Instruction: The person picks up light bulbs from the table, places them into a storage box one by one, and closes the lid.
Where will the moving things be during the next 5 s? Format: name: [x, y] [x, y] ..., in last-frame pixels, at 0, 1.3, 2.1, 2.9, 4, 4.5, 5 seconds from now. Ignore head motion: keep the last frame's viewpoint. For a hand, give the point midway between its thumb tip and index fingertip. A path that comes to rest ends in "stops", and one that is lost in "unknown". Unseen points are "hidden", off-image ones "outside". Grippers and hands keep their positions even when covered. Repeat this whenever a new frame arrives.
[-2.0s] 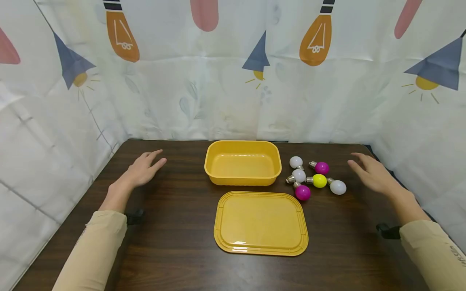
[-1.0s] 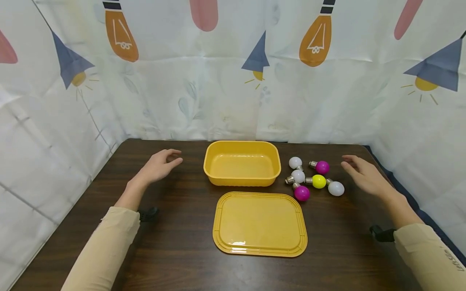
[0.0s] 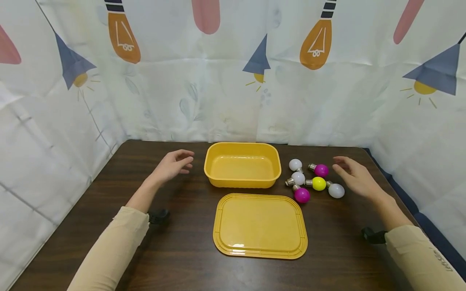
magenta light bulb: [320, 171] [320, 171] [320, 171] [321, 170] [321, 170] [321, 166] [322, 161]
left hand: [184, 156] [198, 158] [199, 158] [201, 158] stops
right hand: [330, 163] [324, 166] [319, 167] [314, 168] [314, 169] [315, 165] [316, 160]

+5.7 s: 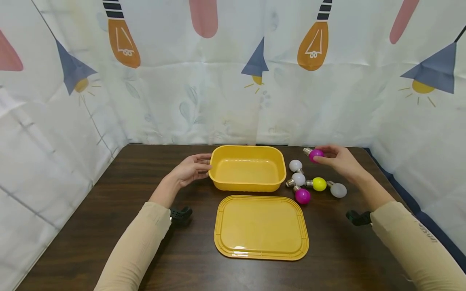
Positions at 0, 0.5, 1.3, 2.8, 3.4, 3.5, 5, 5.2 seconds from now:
magenta light bulb: [315, 155] [308, 153] [298, 154] [279, 154] [273, 152] [272, 152] [252, 151] [250, 151]
right hand: [310, 154] [303, 152] [293, 153] [273, 153] [267, 152] [266, 152] [246, 151] [243, 151]

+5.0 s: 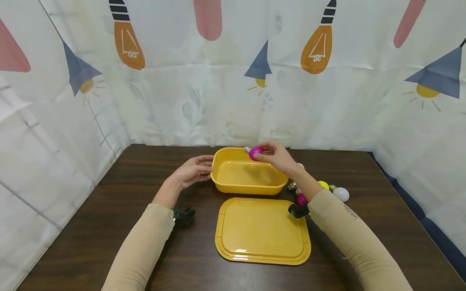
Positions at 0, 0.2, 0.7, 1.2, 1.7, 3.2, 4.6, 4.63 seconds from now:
magenta light bulb: [255, 153] [252, 154] [246, 154] [243, 155] [239, 157] [230, 162] stops
right hand: [248, 153] [246, 153] [239, 154] [235, 155] [231, 157] [222, 162] stops

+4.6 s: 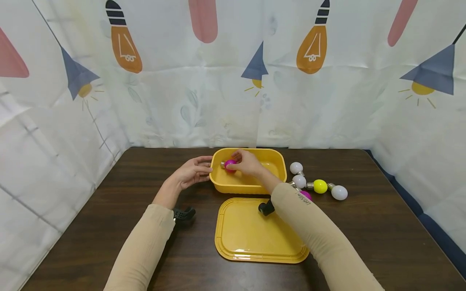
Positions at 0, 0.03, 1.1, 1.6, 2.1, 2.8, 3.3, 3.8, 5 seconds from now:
right hand: [222, 163] [222, 163] [229, 160] [234, 158] [238, 156] [248, 154] [255, 154] [263, 155] [292, 163]

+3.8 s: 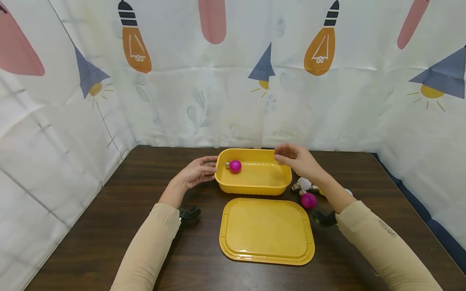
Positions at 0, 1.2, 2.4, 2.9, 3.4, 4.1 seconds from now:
white light bulb: [348, 192] [348, 192] [348, 192] [348, 192] [348, 192] [339, 196]
right hand: [269, 155] [298, 164] [327, 176] [337, 180] [343, 185] [335, 193]

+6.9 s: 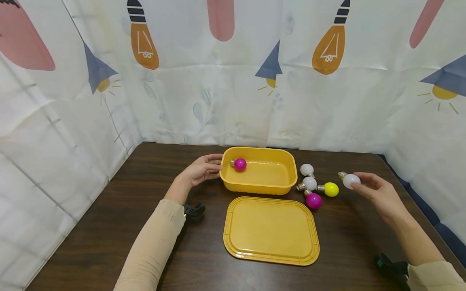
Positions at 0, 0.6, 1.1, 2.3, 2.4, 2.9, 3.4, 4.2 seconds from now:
white light bulb: [350, 180] [346, 177] [339, 173] [325, 165] [324, 165] [315, 165] [304, 166] [292, 166]
right hand: [348, 181] [345, 177] [339, 172] [323, 164] [322, 164] [313, 164] [301, 164] [288, 165]

